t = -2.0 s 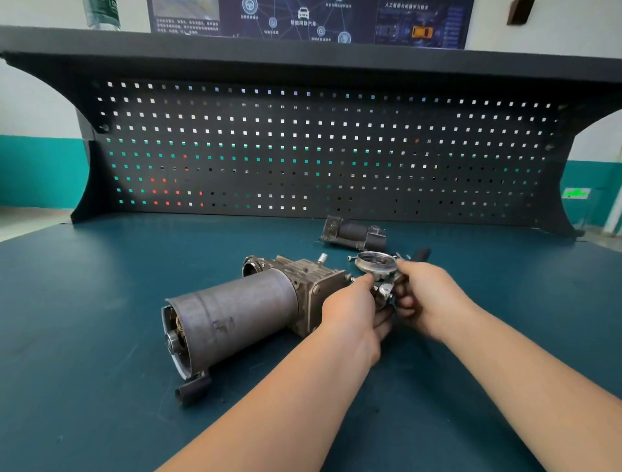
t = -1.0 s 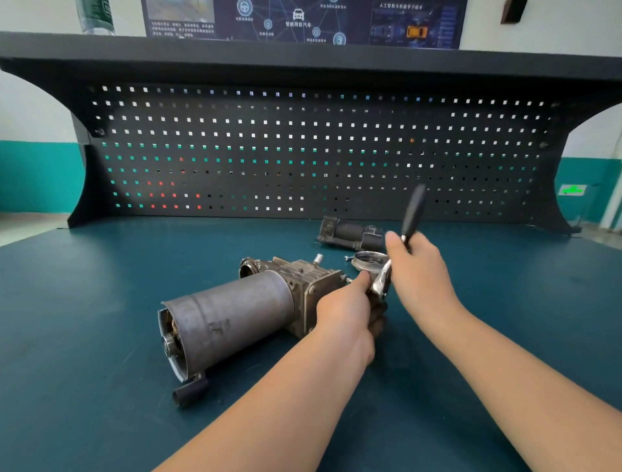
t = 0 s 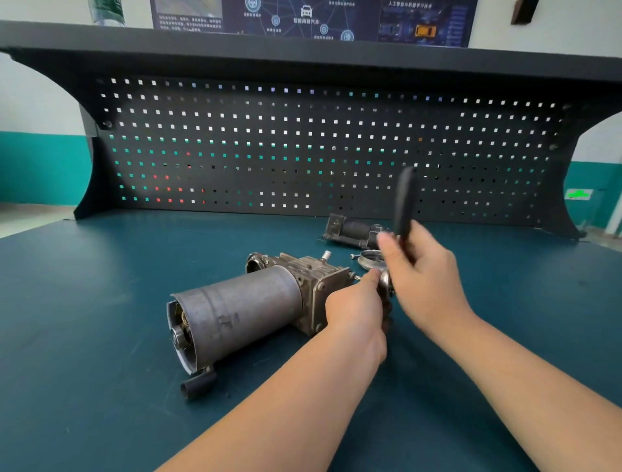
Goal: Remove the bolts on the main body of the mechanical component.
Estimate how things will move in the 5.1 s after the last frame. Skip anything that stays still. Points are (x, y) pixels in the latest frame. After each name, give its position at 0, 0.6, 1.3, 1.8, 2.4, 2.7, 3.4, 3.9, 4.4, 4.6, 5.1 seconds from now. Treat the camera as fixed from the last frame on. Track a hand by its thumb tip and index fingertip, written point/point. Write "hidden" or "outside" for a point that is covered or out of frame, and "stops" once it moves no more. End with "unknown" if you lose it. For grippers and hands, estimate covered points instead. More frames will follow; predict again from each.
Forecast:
ratchet wrench with black handle: (399, 234) (411, 262) (411, 273) (411, 238) (405, 237) (411, 241) (411, 271) (415, 266) (410, 263) (441, 288) (453, 268)
left hand: (382, 274)/(389, 282) (360, 264)/(368, 278) (363, 267)/(371, 274) (375, 273)/(384, 275) (385, 279)/(391, 280) (379, 275)/(389, 282) (365, 270)/(372, 276) (375, 273)/(390, 280) (379, 271)/(395, 282) (368, 268)/(394, 289) (407, 292)/(413, 301)
right hand: (380, 231)/(389, 252) (400, 249)/(402, 265) (399, 267)/(400, 274) (396, 231)/(397, 254) (388, 232)/(393, 255) (397, 233)/(398, 251) (399, 270)/(400, 275) (394, 256)/(403, 278) (373, 274)/(380, 277) (409, 277)/(411, 281) (438, 252)/(430, 255)

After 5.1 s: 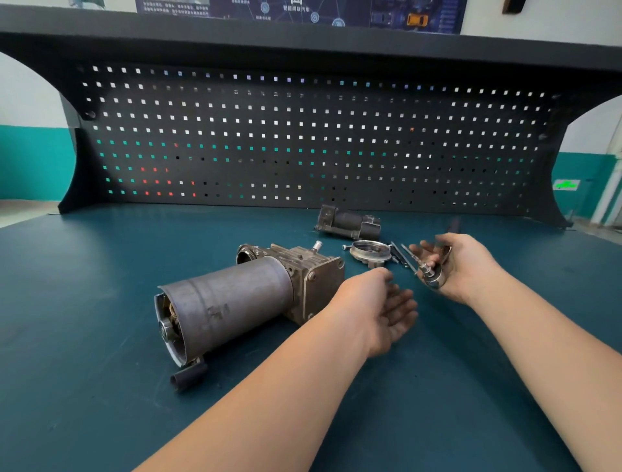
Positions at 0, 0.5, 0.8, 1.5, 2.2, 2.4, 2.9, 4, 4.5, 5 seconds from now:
ratchet wrench with black handle: (443, 257) (384, 267) (380, 256) (392, 247) (390, 230) (388, 230) (391, 255) (385, 266) (391, 239) (369, 226)
gray cylindrical motor with metal housing: (251, 300) (246, 289) (255, 291) (264, 289) (269, 292) stops
left hand: (397, 281)/(404, 289) (354, 259)/(347, 257) (313, 302)/(286, 254) (339, 257)/(345, 268) (355, 264)/(370, 275) (356, 263)/(371, 273) (363, 267)/(373, 276) (362, 265)/(367, 273) (360, 268)/(369, 273) (363, 264)/(376, 267)
right hand: (429, 241)/(421, 244) (368, 252)/(362, 253) (360, 241)/(350, 241) (377, 240)/(370, 227) (374, 213)/(365, 240) (366, 214)/(369, 242) (379, 241)/(375, 255) (376, 253)/(379, 256) (381, 226)/(382, 237) (349, 231)/(355, 238)

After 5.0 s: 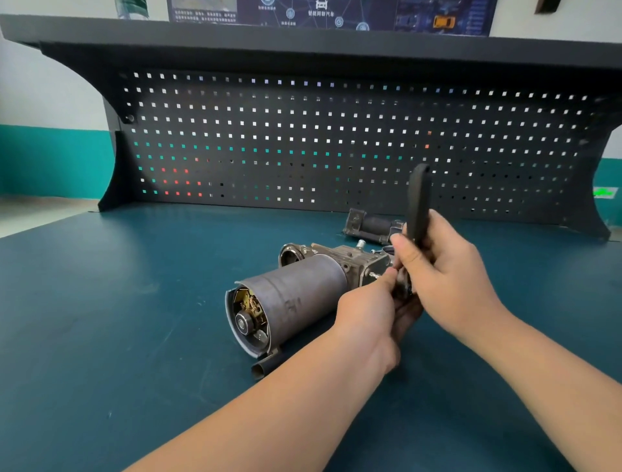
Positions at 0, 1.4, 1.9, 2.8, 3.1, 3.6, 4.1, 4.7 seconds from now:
ratchet wrench with black handle: (414, 232) (430, 258) (399, 240) (415, 283) (400, 233) (431, 259) (421, 276) (427, 261)
left hand: (401, 270)/(415, 273) (399, 275)/(408, 286) (401, 270)/(416, 276) (397, 274)/(407, 286) (401, 269)/(417, 275) (396, 269)/(407, 285) stops
right hand: (393, 236)/(399, 244) (422, 246)/(421, 255) (380, 249)/(397, 259) (412, 268)/(412, 270) (383, 242)/(398, 251) (420, 243)/(420, 253) (415, 263)/(415, 265) (418, 250)/(417, 256)

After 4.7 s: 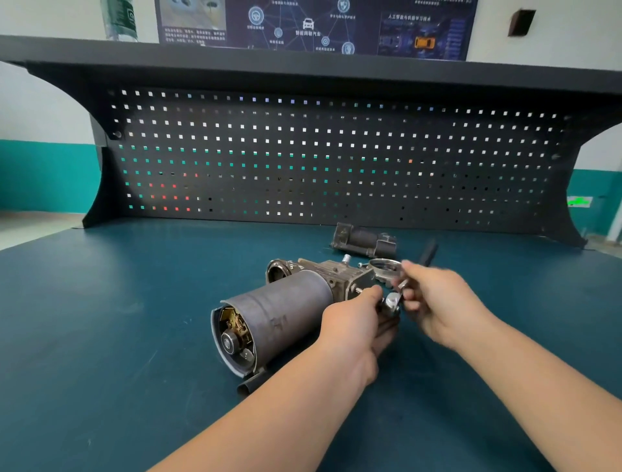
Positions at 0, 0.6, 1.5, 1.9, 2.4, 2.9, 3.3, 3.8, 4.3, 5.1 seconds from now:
ratchet wrench with black handle: (410, 275) (416, 260) (413, 274) (402, 246) (411, 283) (381, 255) (409, 289) (381, 255) (406, 293) (412, 284)
left hand: (384, 289)/(393, 299) (383, 288)/(389, 298) (385, 290)/(394, 299) (386, 285)/(399, 290) (385, 289)/(391, 299) (386, 284)/(402, 287) (383, 292)/(393, 301) (386, 281)/(404, 288) (381, 293)/(393, 301) (384, 292)/(400, 302)
right hand: (402, 264)/(400, 271) (404, 249)/(404, 259) (403, 262)/(403, 270) (379, 249)/(384, 260) (403, 270)/(403, 276) (361, 265)/(372, 273) (401, 276)/(403, 280) (360, 265)/(371, 275) (398, 281)/(400, 283) (402, 270)/(404, 276)

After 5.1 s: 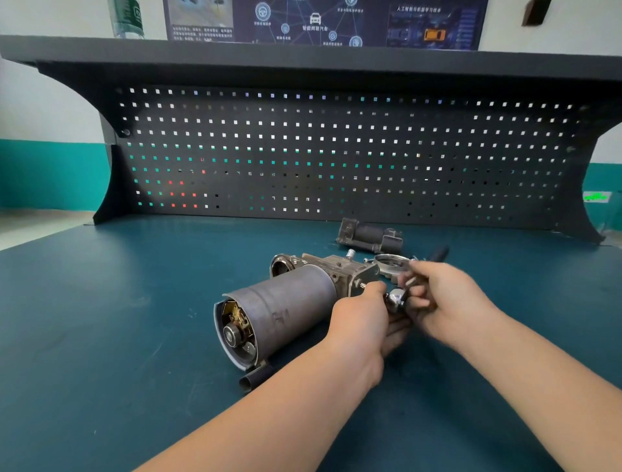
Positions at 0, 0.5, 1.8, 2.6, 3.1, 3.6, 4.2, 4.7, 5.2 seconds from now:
ratchet wrench with black handle: (417, 278) (395, 248) (416, 281) (416, 278) (411, 239) (385, 251) (413, 287) (412, 241) (388, 250)
left hand: (388, 287)/(405, 297) (385, 277)/(406, 287) (387, 287)/(404, 299) (389, 287)/(408, 298) (388, 281)/(409, 292) (387, 275)/(408, 280) (382, 287)/(393, 298) (393, 281)/(411, 294) (387, 279)/(410, 281)
right hand: (407, 265)/(409, 271) (372, 251)/(381, 263) (406, 267)/(408, 271) (405, 265)/(406, 272) (389, 235)/(391, 246) (365, 261)/(370, 268) (403, 279)/(402, 281) (392, 232)/(391, 248) (367, 256)/(372, 268)

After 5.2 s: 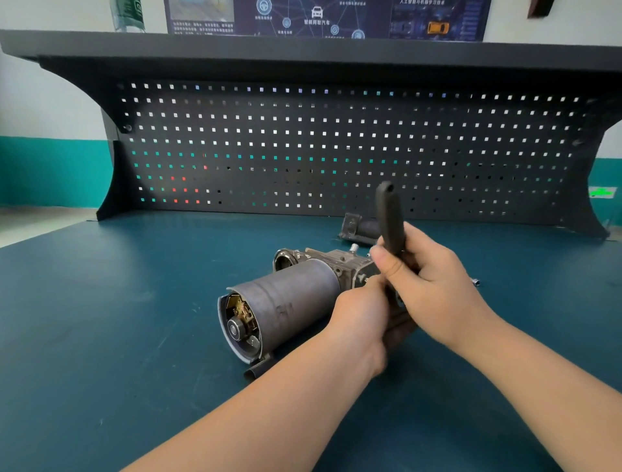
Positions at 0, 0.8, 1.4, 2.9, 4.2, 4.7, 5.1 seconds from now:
ratchet wrench with black handle: (393, 243) (423, 238) (424, 243) (423, 276) (444, 290) (455, 282) (460, 288)
left hand: (392, 272)/(414, 275) (397, 279)/(414, 293) (389, 278)/(409, 292) (374, 272)/(387, 278) (360, 252)/(396, 273) (350, 229)/(375, 256) (364, 270)/(314, 259)
right hand: (372, 249)/(377, 261) (407, 228)/(405, 245) (411, 230)/(410, 247) (412, 268)/(407, 272) (422, 278)/(423, 282) (436, 274)/(438, 272) (447, 281)/(449, 293)

